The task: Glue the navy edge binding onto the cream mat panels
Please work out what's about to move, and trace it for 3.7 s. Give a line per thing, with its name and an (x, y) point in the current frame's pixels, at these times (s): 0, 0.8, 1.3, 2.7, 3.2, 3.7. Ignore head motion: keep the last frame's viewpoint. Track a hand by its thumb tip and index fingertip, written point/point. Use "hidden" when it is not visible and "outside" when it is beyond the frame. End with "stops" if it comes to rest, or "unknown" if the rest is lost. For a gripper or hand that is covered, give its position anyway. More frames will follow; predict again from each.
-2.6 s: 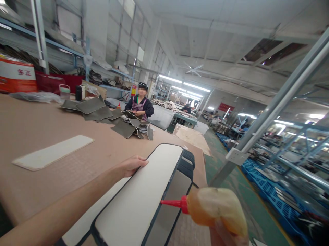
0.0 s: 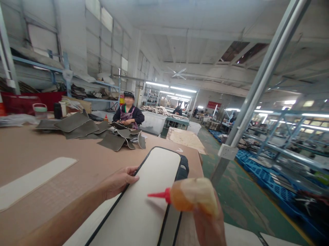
glue bottle with red nozzle: (189, 195) (173, 185) (176, 188) hidden hidden hidden
cream panel with navy edging: (144, 202) (136, 184) (142, 177) (142, 176) (139, 194) outside
left hand: (145, 181)/(148, 171) (140, 164)/(144, 157) (144, 160)/(147, 155) (141, 164)/(147, 159) (124, 195)/(137, 184) (148, 236)/(156, 213)
right hand: (194, 202)/(203, 183) (179, 188)/(189, 171) (184, 184)/(191, 171) unknown

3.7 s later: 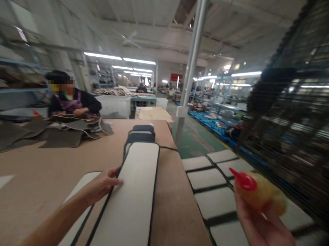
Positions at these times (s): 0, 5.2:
left hand: (125, 186)/(131, 172) (131, 157)/(132, 151)

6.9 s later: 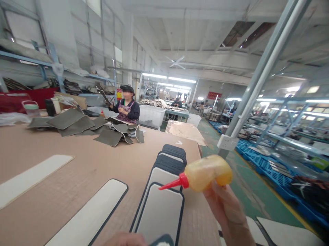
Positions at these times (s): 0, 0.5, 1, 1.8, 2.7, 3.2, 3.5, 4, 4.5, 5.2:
glue bottle with red nozzle: (204, 174) (226, 171) (182, 151) (168, 151) (169, 156) (174, 157) (177, 160) (180, 166) (173, 168) (169, 173)
cream panel with navy edging: hidden hidden hidden (100, 183) (84, 190) (86, 185) (86, 181) (83, 185) (75, 188) (68, 188)
right hand: (213, 174)/(211, 160) (231, 183)/(238, 155) (183, 156)/(191, 140) (171, 150)/(173, 143) (171, 149)/(171, 139) (179, 152)/(179, 146) (179, 164)/(184, 155) (181, 171)/(192, 157) (176, 173)/(178, 167) (173, 174)/(172, 163)

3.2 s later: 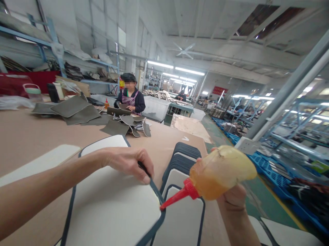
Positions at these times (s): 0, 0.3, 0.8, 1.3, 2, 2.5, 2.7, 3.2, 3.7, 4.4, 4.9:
glue bottle with red nozzle: (218, 173) (220, 176) (221, 182) (219, 187) (215, 194) (219, 190) (221, 189) (218, 182) (210, 178) (204, 180) (199, 187)
cream panel with navy edging: (113, 202) (110, 193) (105, 196) (96, 199) (87, 198) (95, 197) (106, 192) (125, 189) (126, 191) (124, 194) (120, 196)
left hand: (152, 186)/(149, 190) (149, 172)/(143, 177) (147, 166)/(141, 173) (145, 165)/(139, 171) (140, 161)/(138, 167) (138, 155)/(135, 161) (139, 155)/(137, 157) (141, 156)/(136, 160) (139, 157)/(137, 163) (140, 158)/(136, 162) (141, 156)/(137, 160)
right hand: (229, 170)/(221, 158) (226, 183)/(228, 170) (227, 191)/(236, 173) (227, 196)/(225, 187) (225, 199)/(215, 179) unknown

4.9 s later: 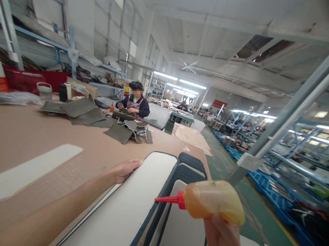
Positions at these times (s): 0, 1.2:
glue bottle with red nozzle: (210, 202) (206, 219)
cream panel with navy edging: (126, 205) (123, 218)
left hand: (149, 164)/(143, 167) (151, 159)/(148, 162)
right hand: (216, 209)/(219, 189) (214, 230)/(212, 202)

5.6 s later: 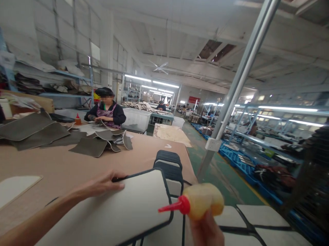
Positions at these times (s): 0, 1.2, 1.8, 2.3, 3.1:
glue bottle with red nozzle: (199, 201) (209, 192) (213, 199) (213, 203) (212, 203)
cream panel with navy edging: (108, 213) outside outside outside (76, 240)
left hand: (125, 186)/(131, 180) (99, 202)/(113, 191) (103, 203)/(117, 194) unknown
right hand: (209, 206)/(205, 194) (218, 197)/(214, 181) (222, 205)/(208, 171) (224, 207)/(211, 171) (218, 211)/(217, 192)

